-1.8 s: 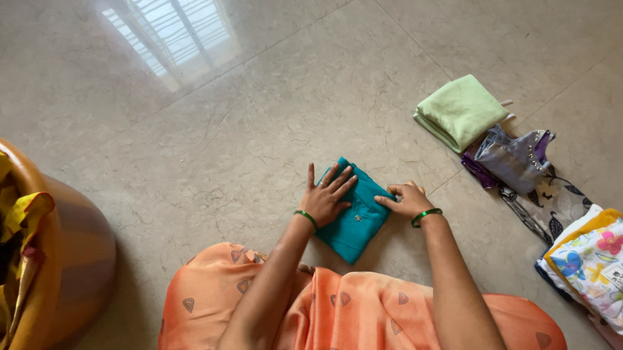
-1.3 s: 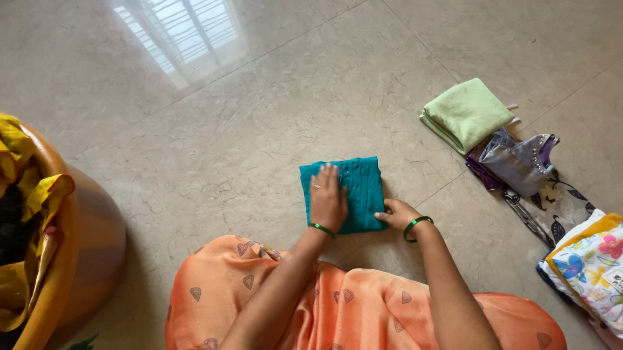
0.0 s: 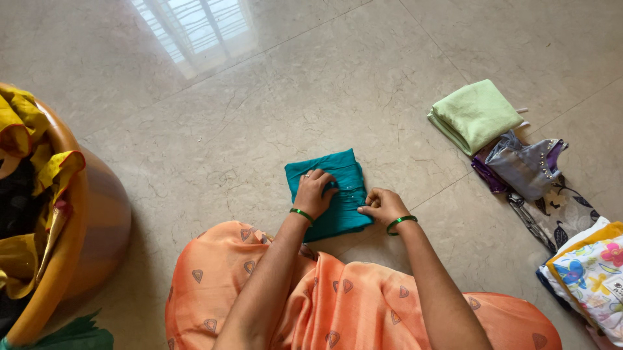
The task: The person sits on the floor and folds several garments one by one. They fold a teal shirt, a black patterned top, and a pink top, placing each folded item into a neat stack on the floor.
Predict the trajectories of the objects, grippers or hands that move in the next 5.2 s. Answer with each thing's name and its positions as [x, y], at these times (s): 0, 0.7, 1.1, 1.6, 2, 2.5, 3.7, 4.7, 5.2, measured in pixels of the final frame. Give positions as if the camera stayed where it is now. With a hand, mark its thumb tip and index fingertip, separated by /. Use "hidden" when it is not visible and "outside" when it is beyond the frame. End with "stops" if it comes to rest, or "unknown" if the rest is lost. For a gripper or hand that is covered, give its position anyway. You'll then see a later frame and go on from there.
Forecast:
teal collared shirt: [329, 194] [329, 196] [331, 196] [333, 196] [328, 198] [326, 197] [315, 193] stops
left hand: [336, 191]/[335, 181] [337, 186]/[338, 184] [347, 204]/[349, 196] [347, 206]/[347, 189] [350, 193]/[364, 181] [372, 220]/[362, 188] [350, 197]/[347, 192] [342, 196]/[349, 194] [341, 198]/[348, 198]
right hand: [360, 211]/[369, 207] [364, 194]/[368, 189] [363, 199]/[363, 194] [369, 197]/[363, 190] [369, 198]/[365, 193] [364, 199]/[363, 196] [349, 197]/[347, 196] [344, 205]/[349, 200] [339, 213]/[345, 201]

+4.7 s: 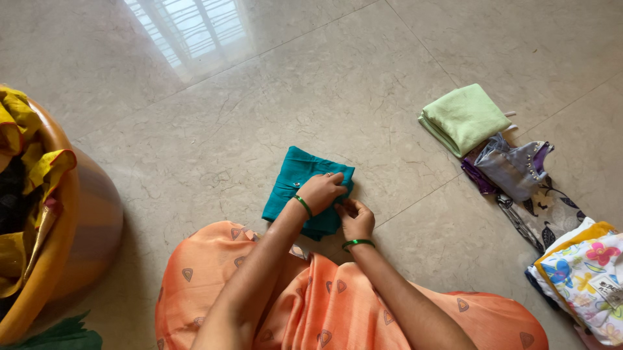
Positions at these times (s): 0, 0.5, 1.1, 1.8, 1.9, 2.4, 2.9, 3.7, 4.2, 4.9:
left hand: [335, 197]/[341, 195] [334, 199]/[341, 199] [338, 199]/[339, 196] [316, 207]/[315, 207] [321, 219]/[316, 208] [318, 210]/[322, 196] [329, 198]/[329, 197] [325, 214]/[327, 195] [299, 190]/[298, 178] [318, 230]/[322, 183]
right hand: [336, 206]/[342, 201] [332, 214]/[338, 202] [328, 218]/[331, 206] [336, 202]/[337, 197] [334, 201]/[336, 195] [333, 193]/[333, 190] [334, 195]/[334, 192] [333, 196]/[330, 192] [336, 196]/[340, 199] [337, 190]/[335, 193]

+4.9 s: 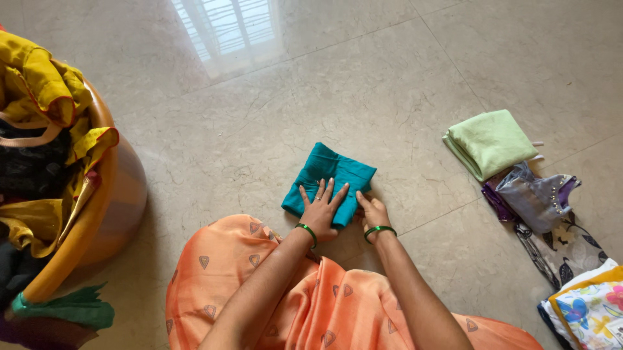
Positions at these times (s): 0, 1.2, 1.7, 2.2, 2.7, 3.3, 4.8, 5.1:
teal collared shirt: [329, 186] [407, 199] [405, 216] [405, 217] [401, 216] [405, 218] [412, 217] [412, 215]
left hand: [336, 230]/[347, 183] [355, 195]/[361, 187] [333, 197]/[335, 195] [332, 207]/[329, 197] [341, 202]/[343, 197] [329, 190]/[329, 182] [353, 212]/[360, 202] [342, 197]/[344, 192]
right hand: [359, 193]/[356, 195] [457, 203]/[451, 193] [472, 224]/[490, 217] [347, 213]/[360, 204] [347, 216]/[355, 213] [352, 197]/[355, 197] [385, 200]/[381, 193] [346, 209]/[362, 184]

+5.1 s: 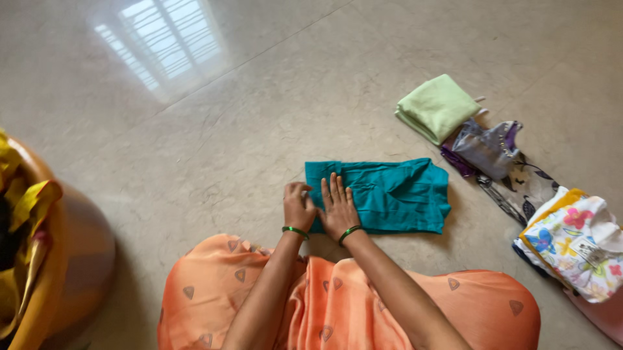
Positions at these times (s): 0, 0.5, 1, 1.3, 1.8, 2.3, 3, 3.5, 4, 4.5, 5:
teal collared shirt: [377, 196] [364, 200] [349, 198] [360, 187] [359, 193] [359, 192] [354, 180] [339, 195] [326, 204] stops
left hand: [309, 196]/[310, 190] [318, 187]/[312, 181] [309, 187]/[299, 168] [365, 196]/[347, 159] [366, 206]/[370, 178] [377, 217]/[380, 188] [320, 181]/[329, 180] [318, 197]/[312, 183] [293, 206]/[273, 207] [283, 191]/[277, 190] [289, 188]/[284, 184]
right hand: [316, 206]/[325, 178] [318, 203]/[325, 177] [330, 189]/[329, 175] [355, 170]/[340, 171] [375, 174]/[374, 175] [373, 181]/[398, 183] [327, 202]/[330, 186] [362, 209]/[375, 188] [355, 189]/[361, 174] [356, 186]/[366, 178] [354, 184]/[355, 182]

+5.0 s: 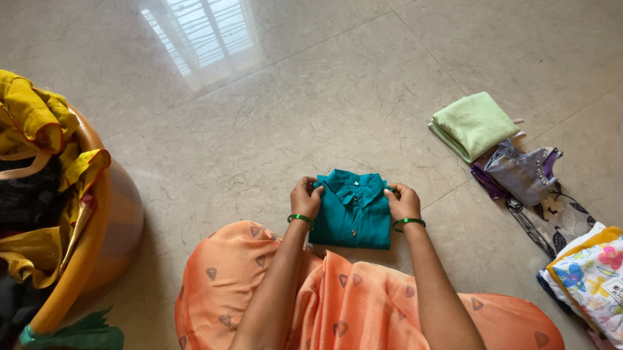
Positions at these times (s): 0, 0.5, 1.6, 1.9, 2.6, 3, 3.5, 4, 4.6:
teal collared shirt: [351, 209] [352, 207] [362, 199] [363, 197] [370, 219] [371, 216] [392, 209] [483, 182] [503, 122]
left hand: [321, 187]/[315, 182] [320, 190]/[316, 180] [356, 206]/[349, 180] [357, 204]/[351, 178] [348, 230]/[323, 215] [344, 217]/[338, 210] [338, 194]/[350, 194] [367, 225]/[370, 203] [371, 241]/[369, 205]
right hand: [385, 191]/[386, 188] [386, 186]/[382, 187] [355, 201]/[371, 176] [355, 198]/[369, 173] [392, 235]/[393, 229] [367, 254]/[366, 220] [391, 228]/[388, 213] [484, 183]/[478, 180] [486, 128]/[493, 118]

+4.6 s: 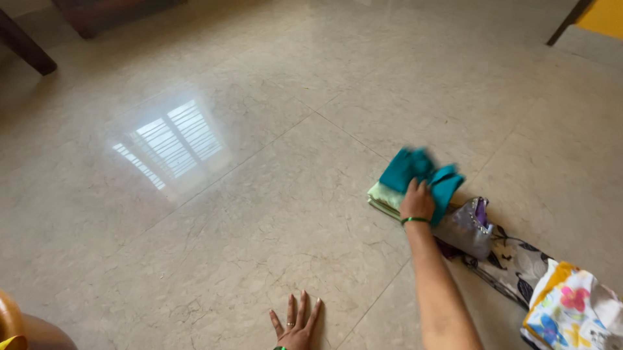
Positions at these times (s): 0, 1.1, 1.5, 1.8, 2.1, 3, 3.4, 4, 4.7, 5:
teal collared shirt: [422, 183] [402, 198] stops
left hand: [326, 349]/[318, 302] outside/[303, 327] outside outside outside outside outside outside outside outside
right hand: [413, 189]/[416, 178] outside outside outside outside outside outside outside outside outside

